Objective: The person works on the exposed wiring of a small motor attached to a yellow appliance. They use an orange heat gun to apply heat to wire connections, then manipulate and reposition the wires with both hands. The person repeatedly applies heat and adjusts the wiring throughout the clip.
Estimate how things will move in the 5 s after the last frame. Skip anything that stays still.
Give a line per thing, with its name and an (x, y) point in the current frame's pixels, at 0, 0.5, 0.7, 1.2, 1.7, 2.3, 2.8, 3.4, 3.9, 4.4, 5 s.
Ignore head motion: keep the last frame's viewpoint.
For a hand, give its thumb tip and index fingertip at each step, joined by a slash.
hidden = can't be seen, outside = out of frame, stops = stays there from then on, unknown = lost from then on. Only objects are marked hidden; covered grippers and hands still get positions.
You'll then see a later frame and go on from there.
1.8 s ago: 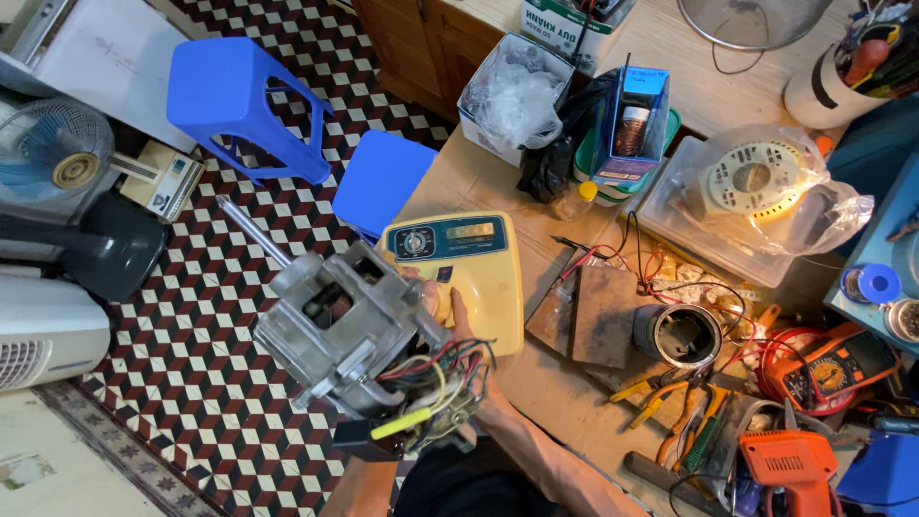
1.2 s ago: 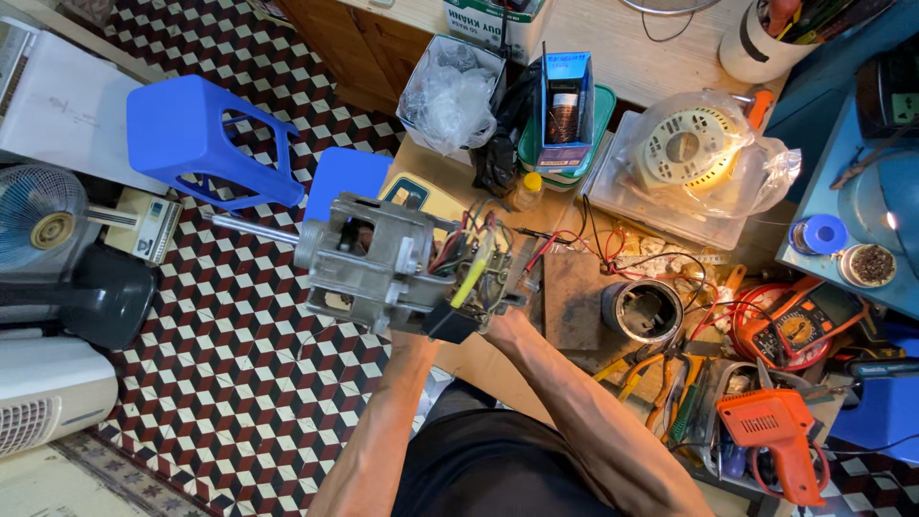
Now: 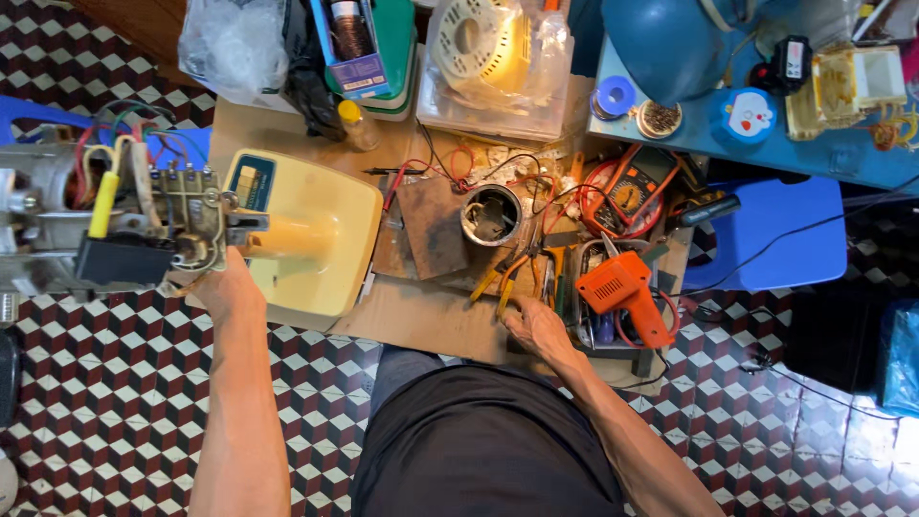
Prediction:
yellow fan with exposed motor: (201, 230) (241, 188) (235, 185) (235, 185) (235, 185) (235, 185) (235, 185) (204, 162) (193, 158) (194, 145) (198, 162)
round metal tin can: (491, 215) (491, 215) (492, 202) (492, 192) (497, 187) (424, 296) (415, 293) stops
left hand: (216, 257)/(195, 218) (271, 225)/(207, 208) (328, 302)/(287, 287) (332, 297)/(304, 287) (363, 266)/(344, 252) (308, 261)/(282, 244) (68, 225)/(34, 196) outside/(65, 74) outside/(67, 28) outside/(52, 41) outside/(70, 53)
right hand: (501, 314)/(513, 300) (459, 259)/(461, 237) (502, 191)/(504, 180) (508, 191)/(502, 191) (517, 194)/(513, 198) (431, 287)/(436, 267) (336, 121)/(325, 128) (277, 108)/(294, 155) (207, 75)/(238, 137) (237, 105)/(257, 160) (238, 159)/(249, 207)

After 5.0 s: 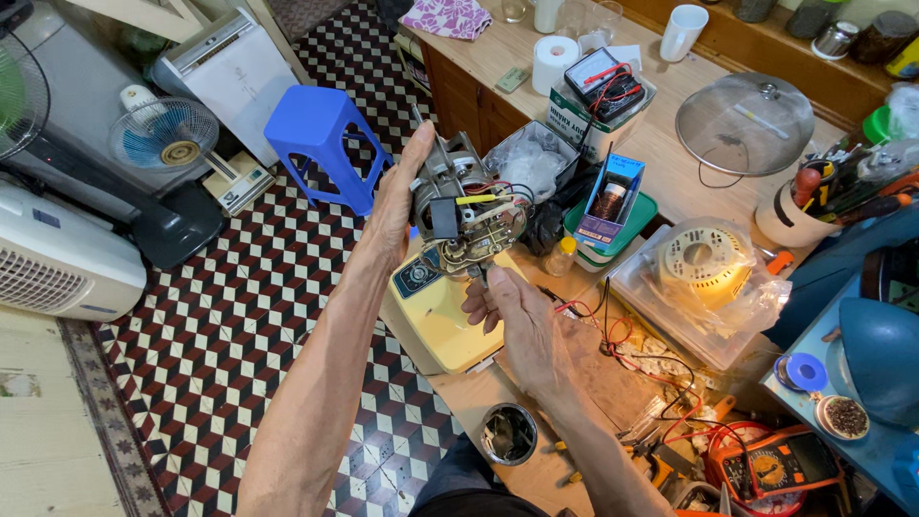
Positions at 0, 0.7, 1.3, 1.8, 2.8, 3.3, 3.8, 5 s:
left hand: (419, 138)/(453, 158) (447, 246)/(435, 226) (493, 244)/(475, 204) (490, 218)/(473, 174) (508, 194)/(508, 170) (501, 202)/(504, 175) (492, 203)/(504, 178) (507, 200)/(552, 166)
right hand: (503, 271)/(474, 296) (528, 225)/(530, 222) (534, 219)/(531, 219) (538, 215)/(532, 216) (530, 213)/(535, 207) (532, 211)/(529, 211) (532, 212)/(540, 196) (544, 207)/(539, 196)

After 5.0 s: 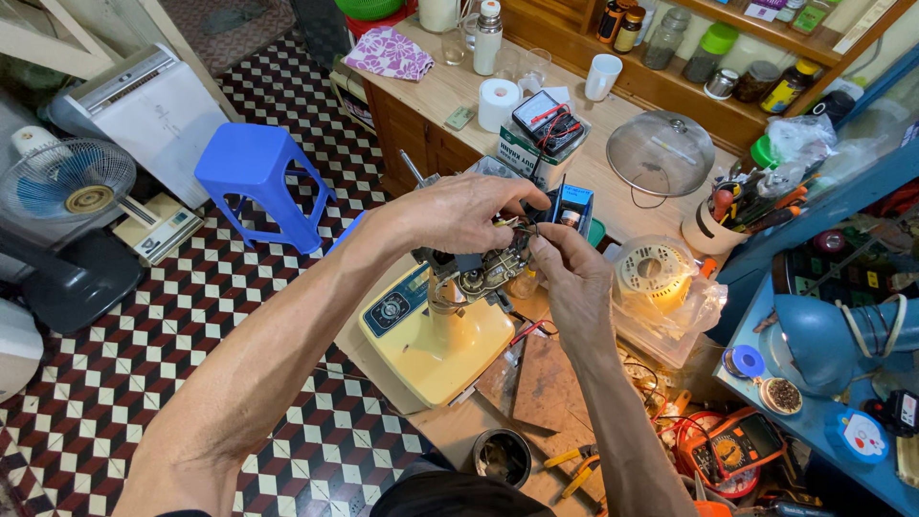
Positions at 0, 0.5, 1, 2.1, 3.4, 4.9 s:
yellow fan with exposed motor: (459, 279) (464, 282) (465, 281) (462, 281) (457, 278) (445, 316)
orange soldering heat gun: (714, 510) (714, 510) (714, 510) (714, 510) (714, 510) outside
left hand: (508, 237)/(543, 204) (506, 236)/(536, 201) (508, 240)/(523, 209) (514, 227)/(524, 223) (522, 239)/(519, 231) (471, 257)/(473, 255)
right hand: (537, 240)/(529, 230) (534, 248)/(531, 231) (532, 246)/(531, 231) (535, 251)/(527, 248) (531, 251)/(525, 249) outside

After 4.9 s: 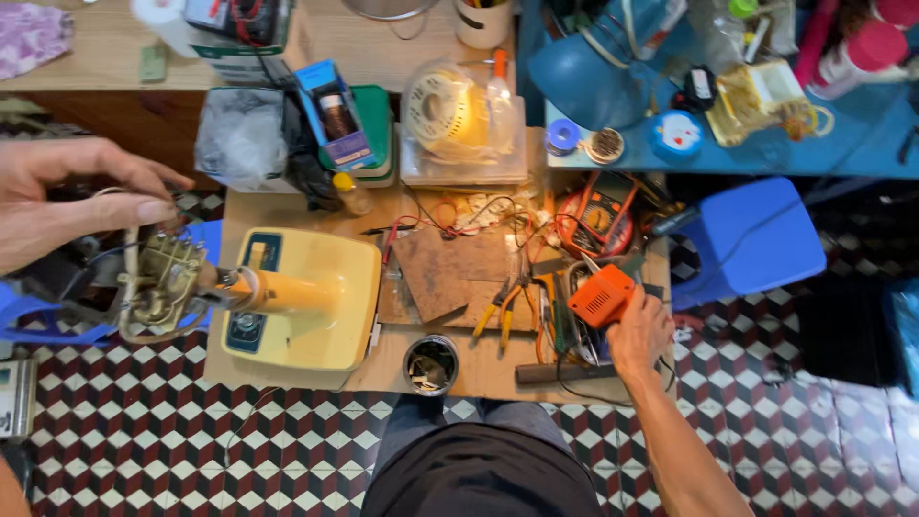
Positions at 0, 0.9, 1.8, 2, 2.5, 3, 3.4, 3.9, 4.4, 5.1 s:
yellow fan with exposed motor: (201, 284) (215, 281) (216, 296) (220, 290) (145, 247) (150, 240) (153, 235) (158, 217) (152, 218) (152, 257)
orange soldering heat gun: (603, 297) (634, 189) (631, 186) (628, 185) (604, 248) (330, 357) (207, 322) (233, 283) (263, 307) outside
left hand: (166, 207)/(177, 202) (176, 229)/(184, 219) (164, 258)/(172, 258) (181, 261)/(186, 255) (177, 170)/(188, 153) (200, 167)/(218, 161) (194, 152)/(216, 149) (197, 136)/(219, 141) (190, 146)/(221, 135) (199, 191)/(223, 187)
right hand: (613, 316)/(634, 274) (603, 180)/(601, 191) (598, 192)/(605, 199) (594, 190)/(599, 202) (604, 243)/(617, 234) (398, 322)/(445, 288) (325, 309)/(364, 271) (326, 288)/(353, 257) (336, 306)/(368, 285) (212, 387)/(297, 349)

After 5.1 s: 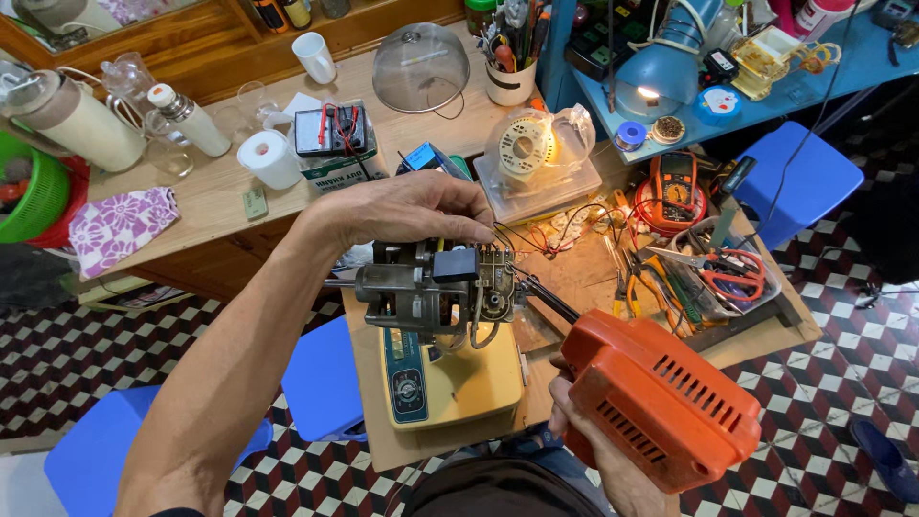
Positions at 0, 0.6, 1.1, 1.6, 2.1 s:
orange soldering heat gun: (658, 396) (635, 386) (631, 372) (624, 371) (620, 367)
right hand: (564, 399)/(613, 342) (549, 376)/(564, 378) (549, 371)/(560, 381) (546, 375)/(560, 395) (547, 379)/(558, 382)

